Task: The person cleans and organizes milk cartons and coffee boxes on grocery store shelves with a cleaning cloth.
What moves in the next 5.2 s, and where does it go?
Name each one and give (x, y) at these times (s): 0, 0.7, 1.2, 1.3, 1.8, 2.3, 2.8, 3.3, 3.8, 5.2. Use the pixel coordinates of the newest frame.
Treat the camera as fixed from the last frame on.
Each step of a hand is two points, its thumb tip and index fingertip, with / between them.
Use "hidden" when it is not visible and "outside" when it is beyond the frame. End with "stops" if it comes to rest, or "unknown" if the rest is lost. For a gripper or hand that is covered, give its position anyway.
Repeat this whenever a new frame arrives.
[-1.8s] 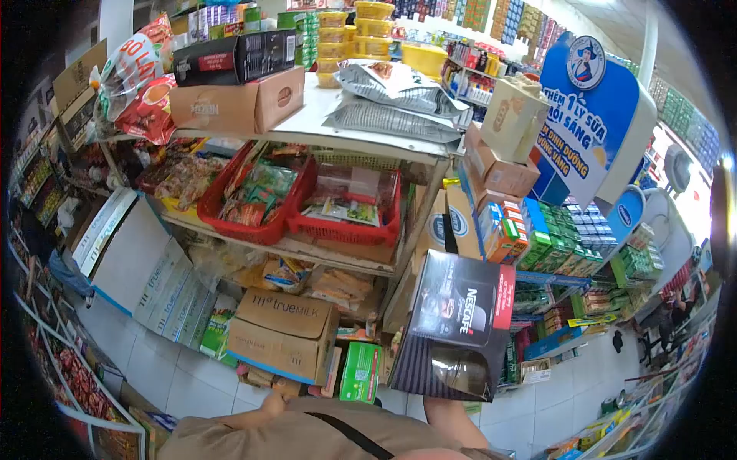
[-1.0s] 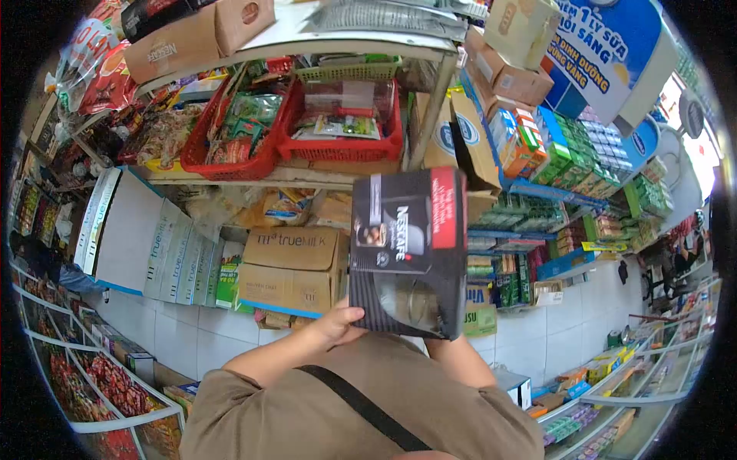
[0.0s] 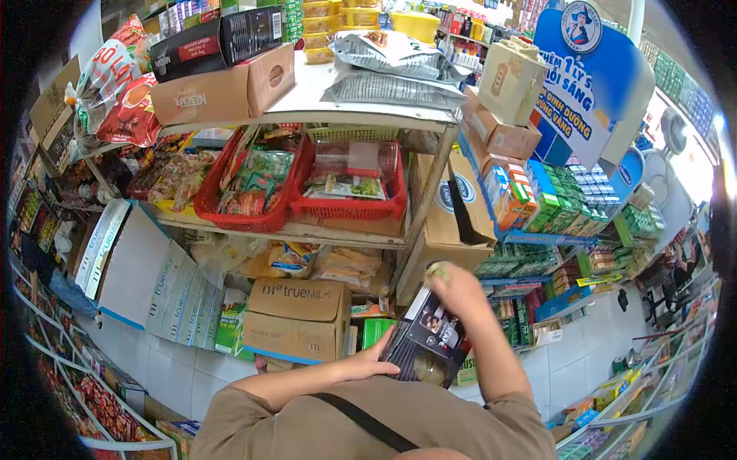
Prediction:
black Nescafe gift box: (428, 337) (421, 325) (391, 315) (352, 311) (297, 321) (319, 304) (329, 317) (377, 295) (374, 307) (394, 324)
yellow-green cleaning cloth: (436, 273) (442, 276) (446, 278) (411, 297) (353, 310) (329, 338) (379, 309) hidden hidden hidden
left hand: (398, 370)/(393, 326) (392, 357)/(378, 319) (369, 368)/(349, 325) (333, 367)/(305, 325) (291, 367)/(289, 340) (306, 330)/(331, 319) (319, 338)/(343, 325) (350, 346)/(369, 334) (334, 358)/(356, 338) (355, 337)/(359, 300)
right hand: (432, 280)/(439, 269) (467, 313)/(447, 304) (440, 283)/(416, 277) (404, 302)/(388, 285) (351, 319)/(337, 297) (330, 360)/(312, 339) (381, 302)/(359, 299) (359, 305)/(336, 304) (390, 280)/(361, 275) (471, 321)/(431, 297)

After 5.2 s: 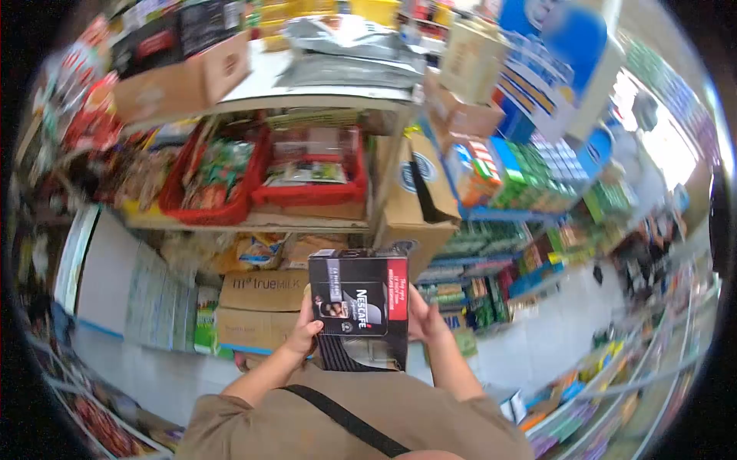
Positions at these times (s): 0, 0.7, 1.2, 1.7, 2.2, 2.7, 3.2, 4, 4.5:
black Nescafe gift box: (359, 308) (374, 288) (355, 302) (395, 280) (391, 266) (384, 263) (367, 274) (375, 310) (384, 315)
yellow-green cleaning cloth: hidden (314, 266) (297, 230) (329, 291) (330, 284) (332, 307) hidden hidden hidden
left hand: (321, 324)/(323, 286) (324, 306)/(318, 270) (305, 270)/(304, 235) (337, 325)/(339, 294) (349, 309)/(345, 283) (315, 296)/(337, 283) (275, 280)/(316, 272) (303, 258)/(343, 265) (349, 273)/(372, 286)
right hand: (438, 301)/(396, 278) (405, 329)/(413, 284) (392, 337)/(395, 285) (426, 318)/(430, 279) (433, 296)/(421, 268) (401, 308)/(432, 265) (362, 337)/(415, 290) (432, 337)/(411, 292) (446, 342)/(421, 299)

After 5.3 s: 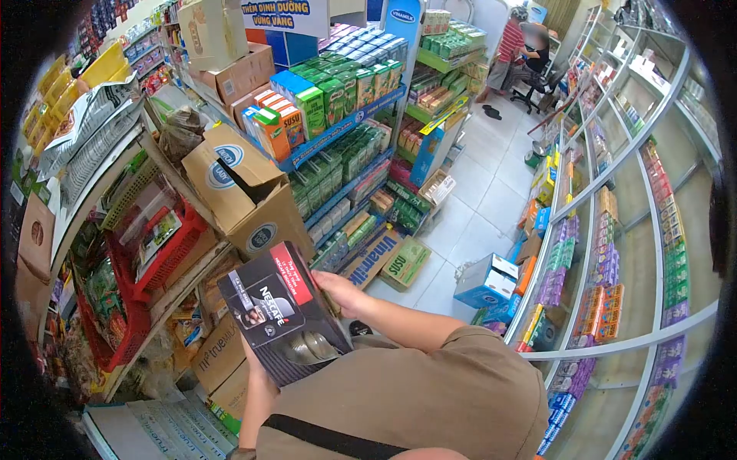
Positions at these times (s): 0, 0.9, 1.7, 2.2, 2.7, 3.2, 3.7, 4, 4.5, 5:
black Nescafe gift box: (283, 314) (272, 318) (296, 343) (299, 345) (319, 347) (321, 343) (315, 343) (313, 339) (312, 341) (321, 297)
yellow-green cleaning cloth: hidden (306, 285) (304, 297) (311, 298) (309, 307) (301, 308) (294, 309) (292, 309) (292, 308) (258, 354)
left hand: (237, 316)/(252, 317) (223, 330)/(245, 323) (295, 349)/(277, 329) (297, 350)/(279, 329) (316, 357)/(295, 324) (308, 348)/(279, 303) (295, 335)/(287, 325) (289, 329)/(283, 320) (283, 325)/(280, 317) (249, 358)/(249, 352)
right hand: (313, 270)/(302, 281) (312, 292)/(311, 283) (302, 314)/(298, 301) (308, 309)/(307, 299) (311, 310)/(310, 308) (303, 319)/(296, 324) (315, 311)/(299, 286) (349, 347)/(309, 291) (354, 351)/(316, 306) (368, 311)/(344, 247)

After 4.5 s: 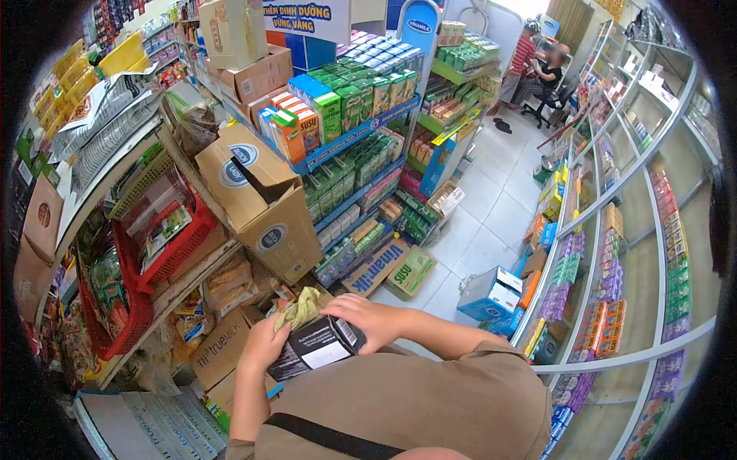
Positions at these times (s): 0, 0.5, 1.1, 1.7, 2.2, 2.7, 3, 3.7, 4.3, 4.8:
black Nescafe gift box: (317, 344) (323, 301) (251, 171) (224, 157) stops
black Nescafe gift box: hidden hidden hidden hidden hidden hidden hidden (86, 324) (282, 295) (318, 240)
yellow-green cleaning cloth: (299, 309) (261, 354) (263, 361) (255, 365) (241, 324) (279, 337) (296, 328) (284, 302) hidden hidden
left hand: (289, 326)/(286, 318) (251, 358)/(252, 352) (259, 367)/(256, 360) (255, 372)/(250, 363) (229, 345)/(213, 318) unknown
right hand: (359, 356)/(324, 309) (377, 316)/(357, 252) (268, 195)/(320, 143) (224, 176)/(269, 136) (253, 337)/(231, 321) (286, 350)/(266, 332) (300, 340)/(284, 319) (291, 291)/(277, 270) (349, 303)/(306, 283) (395, 277)/(340, 260)

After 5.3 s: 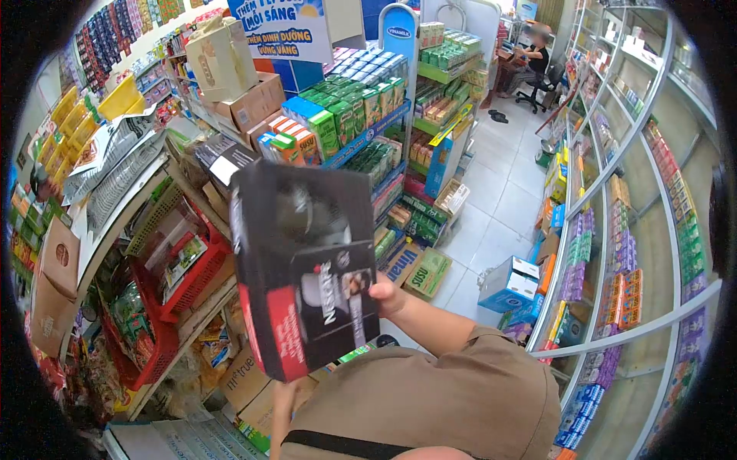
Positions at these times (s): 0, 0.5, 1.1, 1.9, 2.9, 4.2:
black Nescafe gift box: (306, 267) (296, 324) (311, 328) (308, 335) (313, 329) (332, 321)
yellow-green cleaning cloth: hidden (335, 303) (317, 307) (282, 311) (277, 333) (390, 332)
left hand: (295, 374)/(291, 366) (279, 380)/(276, 345) (288, 361)/(300, 346) (290, 375)/(285, 349) (299, 367)/(286, 346) (307, 362)/(298, 330)
right hand: (374, 294)/(328, 269) (330, 321)/(317, 288) (322, 356)/(298, 338) (295, 338)/(272, 331) (304, 370)/(271, 364) (369, 308)/(359, 293)

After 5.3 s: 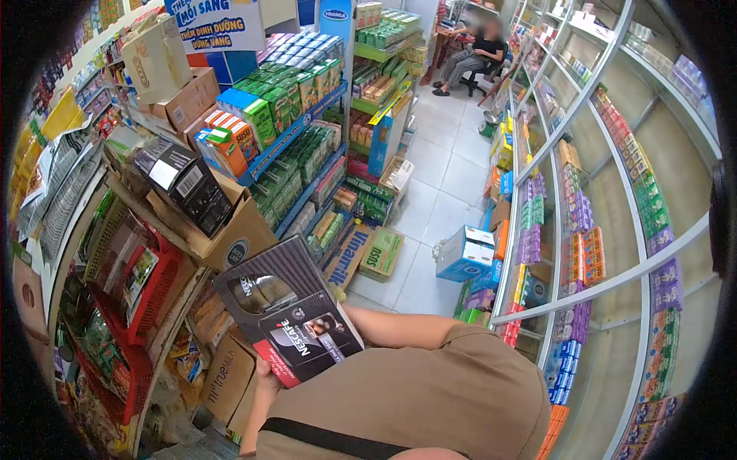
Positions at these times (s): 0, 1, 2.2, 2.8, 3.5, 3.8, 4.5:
black Nescafe gift box: (289, 313) (296, 310) (288, 329) (285, 336) (274, 337) (262, 340) (244, 367)
yellow-green cleaning cloth: hidden hidden (223, 316) (226, 333) (227, 361) (227, 370) (190, 338)
left hand: (263, 362)/(278, 332) (284, 358)/(261, 315) (209, 327)/(215, 313) (240, 348)/(226, 323) (247, 328)/(264, 319) (227, 375)/(234, 357) (184, 343)/(192, 326)
right hand: (295, 305)/(283, 323) (331, 314)/(320, 264) (316, 330)/(302, 296) (314, 339)/(299, 292) (301, 337)/(286, 316) (292, 336)/(276, 324) (265, 358)/(236, 337)

